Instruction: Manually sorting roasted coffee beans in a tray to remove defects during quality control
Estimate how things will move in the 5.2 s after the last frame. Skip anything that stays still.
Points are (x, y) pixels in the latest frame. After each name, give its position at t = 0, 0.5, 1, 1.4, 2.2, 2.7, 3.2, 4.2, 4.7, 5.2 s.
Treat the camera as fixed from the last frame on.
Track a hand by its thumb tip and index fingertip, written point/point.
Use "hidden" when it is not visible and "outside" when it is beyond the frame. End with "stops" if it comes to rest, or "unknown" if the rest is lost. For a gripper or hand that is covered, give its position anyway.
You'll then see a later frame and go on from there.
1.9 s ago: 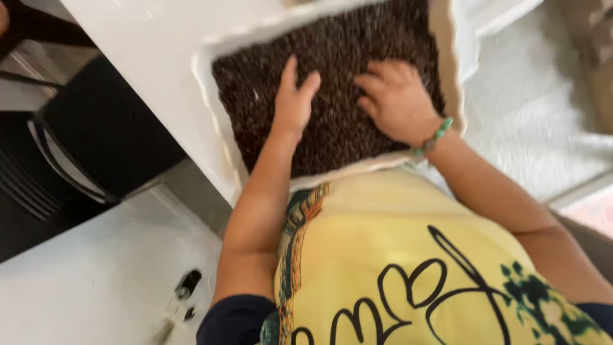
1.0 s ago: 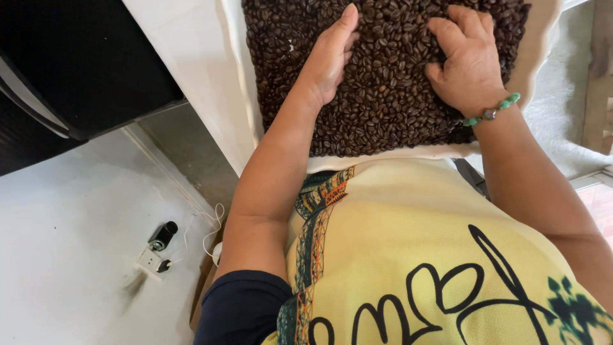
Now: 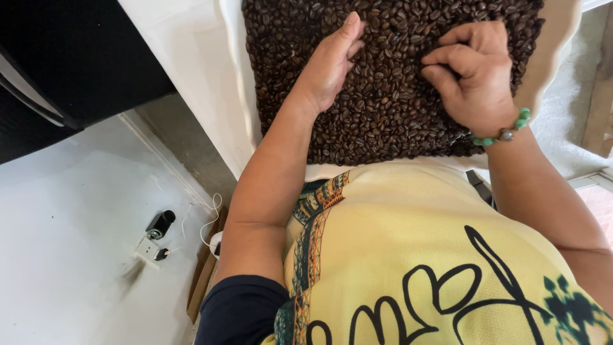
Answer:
left hand: (351, 21)/(360, 20) (350, 19)/(359, 18) (348, 19)/(360, 14) (347, 17)/(363, 13) (363, 31)/(368, 29) (362, 30)/(372, 33) (363, 32)/(380, 41) (364, 34)/(387, 39) (363, 41)/(378, 37) (359, 28)/(359, 1)
right hand: (422, 62)/(427, 58) (434, 67)/(432, 62) (411, 74)/(410, 65) (439, 65)/(437, 74) (405, 90)/(408, 82) (401, 100)/(404, 89) (392, 97)/(394, 86) (438, 72)/(434, 84) unknown

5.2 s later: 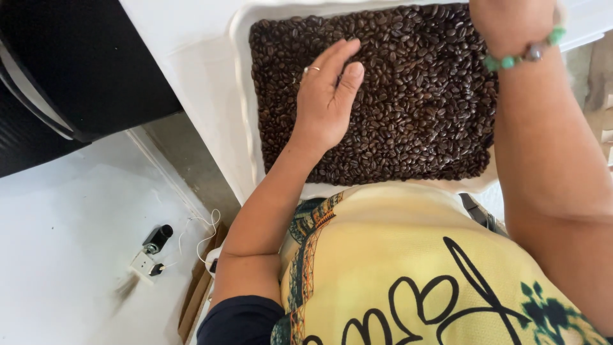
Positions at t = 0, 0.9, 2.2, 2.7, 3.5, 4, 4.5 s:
roasted coffee beans: (381, 96) (392, 96) (397, 84) (394, 94) (390, 101) (392, 104) (398, 105)
left hand: (357, 66)/(357, 41) (386, 61)/(392, 50) (371, 49)/(367, 48) (361, 48)/(350, 46) (359, 48)/(357, 42) (365, 57)/(361, 48) (363, 56)/(360, 34)

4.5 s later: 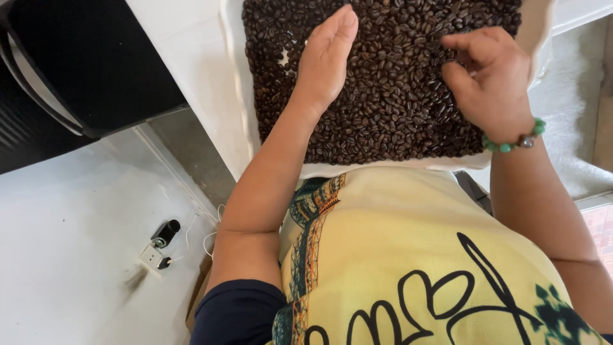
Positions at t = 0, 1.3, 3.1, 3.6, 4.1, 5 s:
roasted coffee beans: (388, 75) (393, 81) (387, 94) (378, 82) (371, 91) (382, 91)
left hand: (348, 23)/(348, 7) (391, 12)/(400, 19) (390, 33)/(387, 58) (377, 112)/(381, 89) (385, 137)/(394, 111) (391, 123)/(396, 97)
right hand: (452, 62)/(444, 40) (431, 73)/(443, 58) (427, 80)/(428, 76) unknown

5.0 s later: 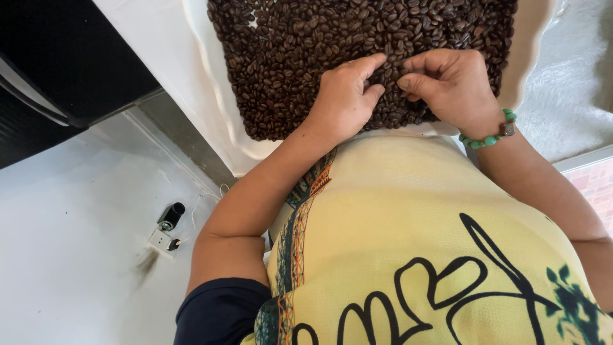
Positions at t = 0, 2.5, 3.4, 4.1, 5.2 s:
white scalloped tray of coffee beans: (362, 38) (362, 38) (384, 8) (377, 2) (377, 2)
roasted coffee beans: (369, 50) (358, 48) (383, 27) (380, 31) (382, 24)
left hand: (381, 87)/(385, 55) (315, 75)/(303, 48) (310, 35)/(314, 31) (320, 24)/(325, 16) (341, 11)/(357, 3)
right hand: (400, 79)/(403, 71) outside outside (432, 18)/outside (376, 27)/(376, 15)

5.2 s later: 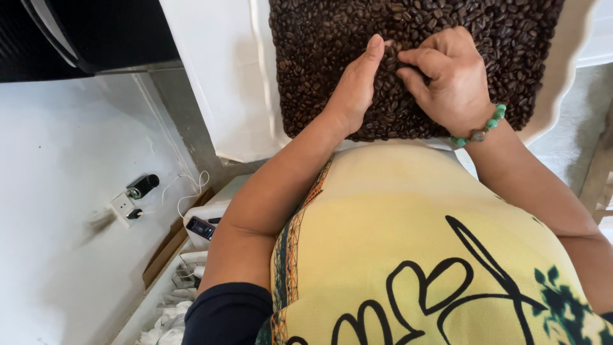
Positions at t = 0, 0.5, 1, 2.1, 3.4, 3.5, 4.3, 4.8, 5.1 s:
roasted coffee beans: (407, 62) (401, 62) (401, 62) (408, 65) (411, 47) (413, 43) (414, 46) (417, 45) (417, 40)
left hand: (377, 40)/(390, 42) (365, 45)/(379, 31) (344, 73)/(356, 62) (376, 30)/(397, 37) (390, 104)/(401, 91) (386, 89)/(399, 78) (363, 21)/(369, 16) (367, 15)/(374, 12) (364, 12)/(372, 15)

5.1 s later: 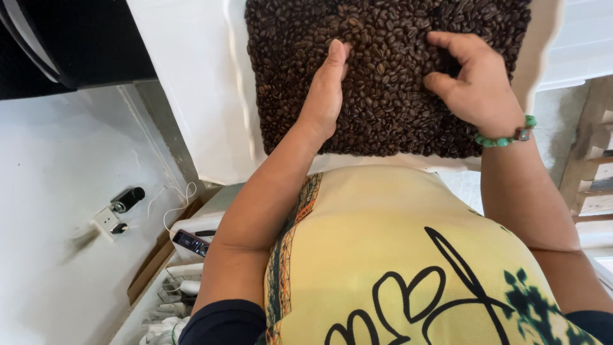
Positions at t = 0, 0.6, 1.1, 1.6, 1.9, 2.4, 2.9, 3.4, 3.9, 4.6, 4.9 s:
roasted coffee beans: (387, 71) (365, 77) (371, 80) (373, 83) (374, 82) (369, 85) (361, 86) (359, 86) (372, 71) (379, 75) (382, 75)
left hand: (334, 48)/(346, 45) (329, 39)/(367, 47) (325, 41)/(336, 38) (324, 42)/(337, 43) (325, 39)/(339, 39) (318, 37)/(358, 45) (325, 31)/(374, 47) (322, 32)/(372, 51) (333, 32)/(368, 42) (355, 31)/(387, 47) (361, 36)/(384, 41)
right hand: (432, 78)/(432, 35) (376, 90)/(370, 43) (415, 85)/(418, 56) (420, 53)/(427, 13) (416, 66)/(426, 27) (407, 71)/(408, 60) (373, 77)/(371, 67) (357, 85)/(357, 75) (350, 87)/(358, 93) (387, 86)/(386, 91) (396, 88)/(397, 91)

